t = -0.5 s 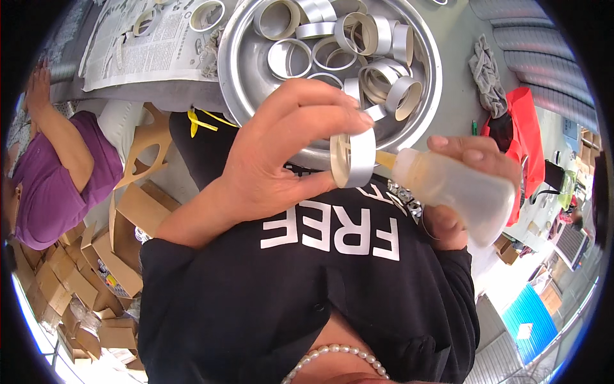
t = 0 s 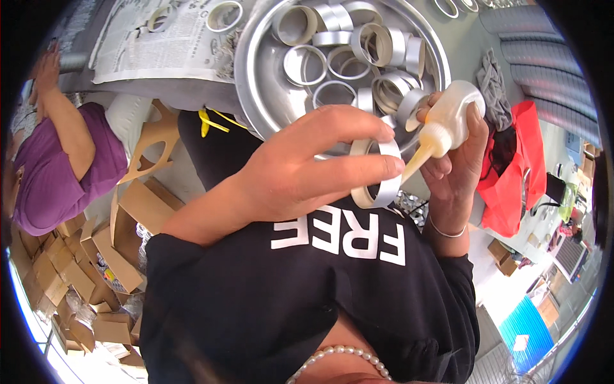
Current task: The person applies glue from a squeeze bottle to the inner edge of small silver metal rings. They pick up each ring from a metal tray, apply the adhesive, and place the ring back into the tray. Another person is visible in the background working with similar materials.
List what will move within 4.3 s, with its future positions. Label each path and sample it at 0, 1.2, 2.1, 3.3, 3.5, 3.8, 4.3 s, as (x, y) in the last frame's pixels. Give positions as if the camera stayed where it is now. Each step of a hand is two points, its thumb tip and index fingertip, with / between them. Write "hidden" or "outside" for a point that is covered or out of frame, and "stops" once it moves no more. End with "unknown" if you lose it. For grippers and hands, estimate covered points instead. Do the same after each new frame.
translucent glue squeeze bottle: (449, 120) (476, 127) (480, 136) (485, 137) (491, 147) (472, 217) (425, 224)
silver metal ring: (375, 173) (187, 12) stops
silver metal ring: hidden hidden hidden (327, 105) (329, 103) (341, 134) (345, 144)
left hand: (355, 174)/(385, 155) (278, 46)/(303, 14) (295, 73)/(317, 25) (321, 134)/(331, 102) (331, 131)/(338, 79) (332, 114)/(355, 114) (359, 177)/(354, 102)
right hand: (482, 109)/(436, 99) (507, 131)/(475, 105) (506, 141)/(477, 113) (510, 146)/(482, 114) (517, 165)/(493, 122) (441, 241)/(511, 199) (416, 210)/(449, 201)

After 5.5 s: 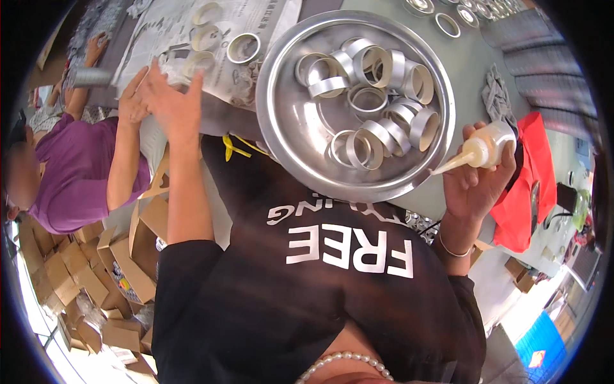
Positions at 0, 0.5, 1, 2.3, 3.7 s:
translucent glue squeeze bottle: (486, 146) (489, 154) (485, 152) (447, 233) (471, 161)
silver metal ring: (328, 87) (330, 117) (350, 131) (367, 161) (387, 182)
left hand: (207, 70)/(181, 57) (323, 105)/(324, 88) (349, 151)/(346, 111) (358, 145)/(371, 154) (366, 188)/(398, 169)
right hand: (513, 147)/(481, 123) (517, 158)/(486, 133) (514, 155)/(480, 128) (407, 248)/(480, 217) (485, 157)/(463, 138)

